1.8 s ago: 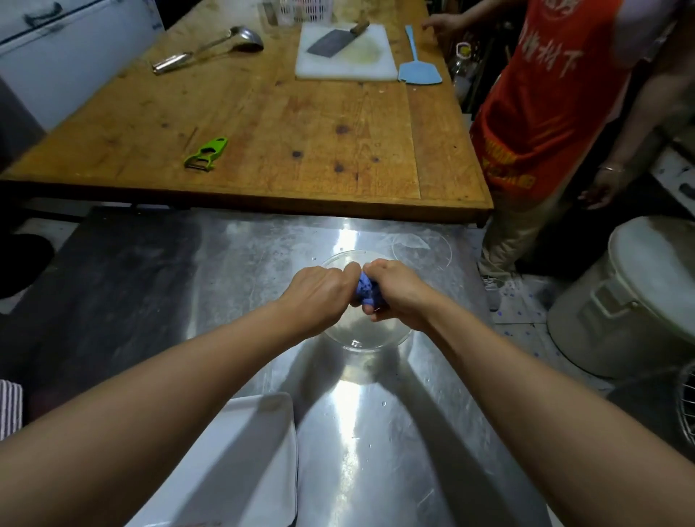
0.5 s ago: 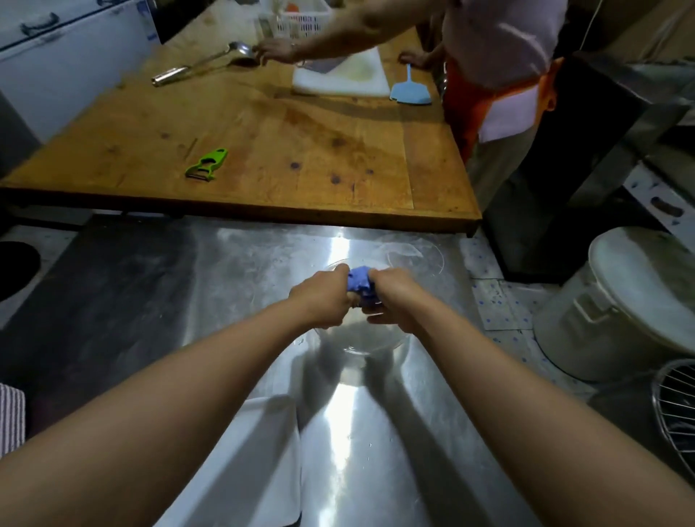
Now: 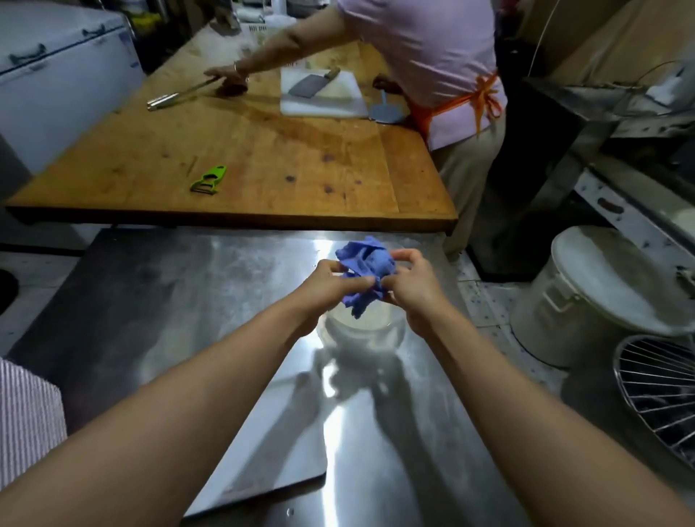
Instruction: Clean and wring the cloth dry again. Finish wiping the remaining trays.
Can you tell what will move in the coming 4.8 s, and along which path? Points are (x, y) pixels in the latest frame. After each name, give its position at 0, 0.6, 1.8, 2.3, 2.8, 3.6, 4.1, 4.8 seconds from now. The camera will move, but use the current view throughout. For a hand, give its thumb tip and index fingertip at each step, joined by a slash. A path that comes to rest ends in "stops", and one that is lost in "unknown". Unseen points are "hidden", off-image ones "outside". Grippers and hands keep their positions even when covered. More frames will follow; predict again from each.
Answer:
blue cloth: (365, 272) (312, 348) outside (221, 497) (240, 480) (237, 468) (186, 429) (268, 422)
left hand: (372, 280)/(369, 275) (271, 311)/(283, 319) (61, 494)/(67, 481) (155, 466)/outside (222, 437)/(244, 469) (160, 514)/(168, 465) (158, 495)/(160, 466) (151, 483)/(151, 465)
right hand: (386, 287)/(385, 257) (346, 380)/(353, 365) (258, 518)/(231, 468) (272, 417)/(272, 441) (247, 477)/(244, 442) (235, 493)/(245, 473) (190, 451)/(188, 426) (275, 434)/(271, 405)

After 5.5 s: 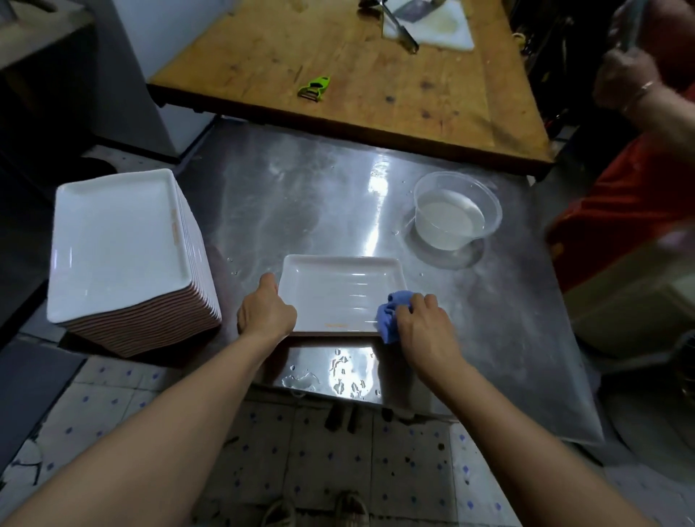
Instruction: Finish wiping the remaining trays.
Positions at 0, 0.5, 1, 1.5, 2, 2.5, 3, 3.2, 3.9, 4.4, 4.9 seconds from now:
blue cloth: (394, 314) (440, 316) (451, 314) (456, 166) (362, 82) (468, 125) (534, 238) (570, 227) (498, 121) (381, 71) (406, 163)
white rectangular tray with red underside: (342, 296) (348, 295) (356, 283) (382, 259) (377, 265) (387, 163) (441, 135) (452, 140) (380, 170) (385, 155) (364, 151)
left hand: (274, 312)/(274, 297) (354, 322)/(350, 317) (352, 293)/(349, 299) (326, 216)/(339, 226) (293, 177)/(313, 184) (272, 118)/(293, 121) (332, 117)/(345, 117) (325, 59)/(327, 96) (297, 71)/(320, 73) (294, 56)/(310, 42) (253, 87)/(278, 89)
right hand: (402, 318)/(397, 304) (453, 317)/(443, 316) (462, 313)/(453, 313) (470, 208)/(466, 189) (352, 76)/(367, 70) (443, 117)/(468, 112) (510, 208)/(565, 202) (541, 199)/(569, 167) (489, 159)/(479, 121) (345, 82)/(305, 4) (340, 212)/(331, 162)

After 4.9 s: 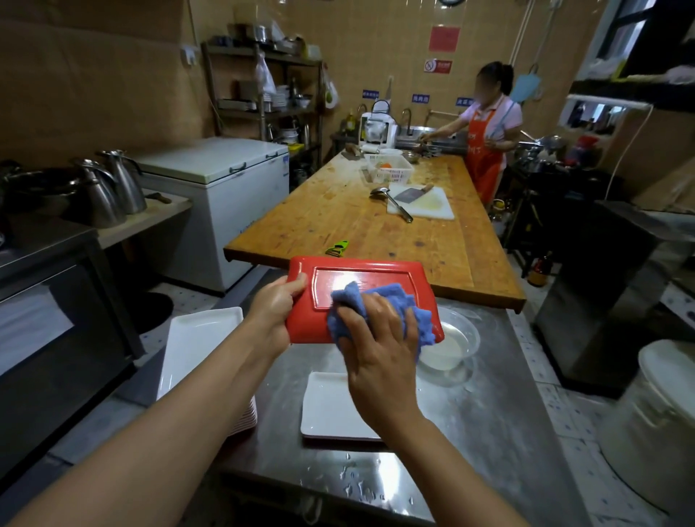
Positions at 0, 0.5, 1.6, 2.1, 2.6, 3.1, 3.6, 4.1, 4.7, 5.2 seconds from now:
blue cloth: (376, 310) (406, 272) (333, 350) (320, 355) (323, 369) (352, 377) (387, 381) (383, 390) (321, 386) (331, 407)
white rectangular tray with red underside: (362, 300) (348, 309) (207, 313) (202, 357) (205, 354) stops
left hand: (307, 275)/(317, 274) (291, 281)/(307, 275) (202, 317)/(195, 304) (193, 381)/(208, 379) (199, 422)/(211, 389) (243, 394)/(241, 365) (306, 407)/(298, 395) (303, 414)/(309, 397) (308, 414)/(308, 395) (299, 423)/(314, 402)
right hand: (344, 332)/(341, 309) (403, 274)/(400, 253) (337, 331)/(326, 315) (321, 341)/(311, 325) (325, 353)/(314, 339) (355, 364)/(356, 343) (387, 389)/(394, 377) (392, 386)/(394, 385) (322, 389)/(318, 382) (322, 417)/(310, 409)

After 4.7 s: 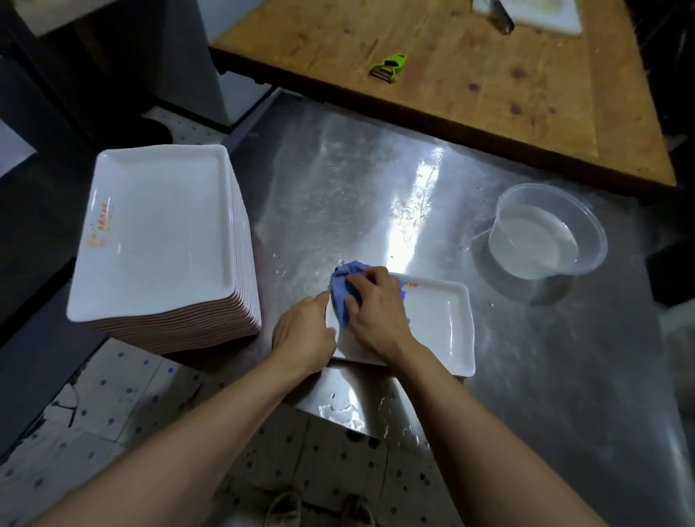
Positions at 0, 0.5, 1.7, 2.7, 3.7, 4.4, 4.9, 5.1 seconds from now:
blue cloth: (352, 287) (365, 320) (454, 297) (514, 376) (538, 385) (659, 232) (659, 47) outside
white rectangular tray with red underside: (400, 322) (399, 319) (398, 320) (406, 323) (406, 316) (452, 266) (484, 345) (515, 341)
left hand: (332, 322)/(332, 295) (319, 333)/(341, 308) (326, 313)/(336, 299) (426, 355)/(416, 327) (384, 358)/(408, 359) (410, 203)/(419, 215) (439, 197)/(478, 220) (446, 214)/(495, 229)
right hand: (354, 293)/(348, 279) (353, 332)/(335, 317) (441, 304)/(436, 296) (544, 372)/(527, 368) (563, 387)/(540, 374) (684, 251)/(660, 211) (671, 36)/(670, 27) outside

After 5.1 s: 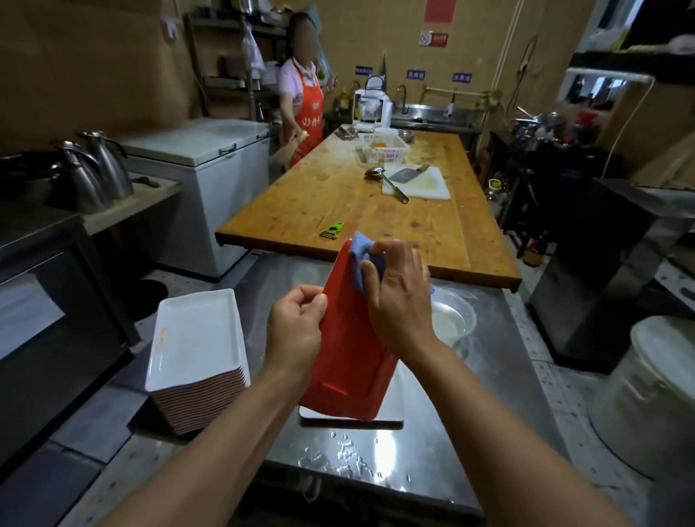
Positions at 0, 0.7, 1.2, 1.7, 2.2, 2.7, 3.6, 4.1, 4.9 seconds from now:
blue cloth: (367, 261) (422, 296) (453, 322) (442, 304) (423, 293) (369, 313) (389, 285) (386, 337) (308, 340)
white rectangular tray with red underside: (353, 335) (377, 285) (388, 310) (370, 323) (365, 296) (383, 294) (335, 311) (302, 328) (167, 354)
left hand: (322, 296)/(330, 296) (336, 266)/(336, 266) (346, 292)/(347, 286) (346, 290)/(350, 273) (334, 278)/(333, 265) (346, 279)/(348, 274) (301, 285)/(304, 275) (257, 307)/(257, 298) (179, 375)/(191, 363)
right hand: (367, 259)/(371, 254) (412, 296)/(427, 287) (442, 324)/(457, 311) (429, 310)/(435, 289) (424, 302)/(420, 284) (339, 344)/(340, 320) (394, 280)/(391, 268) (391, 324)/(386, 326) (311, 326)/(306, 322)

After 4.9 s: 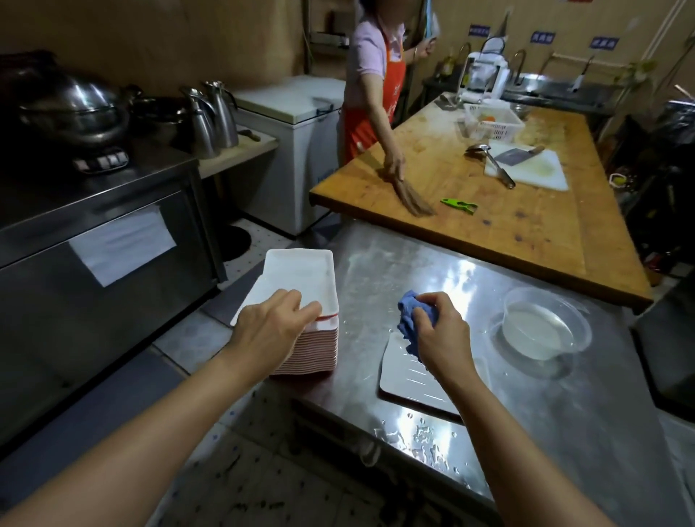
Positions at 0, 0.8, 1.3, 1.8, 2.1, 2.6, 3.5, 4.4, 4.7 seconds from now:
blue cloth: (414, 319) (414, 331) (423, 342) (484, 361) (453, 375) (460, 368) (402, 359) (413, 393) (468, 407)
white rectangular tray with red underside: (277, 302) (297, 293) (295, 287) stops
left hand: (290, 325)/(303, 317) (309, 365)/(300, 335) (334, 334)/(319, 310) (393, 358)/(386, 332) (385, 367)/(377, 353) (383, 368)/(379, 354) (383, 373)/(392, 363) (385, 369)/(388, 360) (382, 368)/(387, 359)
right hand: (419, 306)/(415, 301) (418, 319)/(413, 314) (428, 329)/(425, 324) (487, 360)/(498, 357) (459, 377)/(462, 367) (467, 367)/(467, 358) (400, 370)/(394, 349) (419, 405)/(408, 395) (475, 420)/(465, 413)

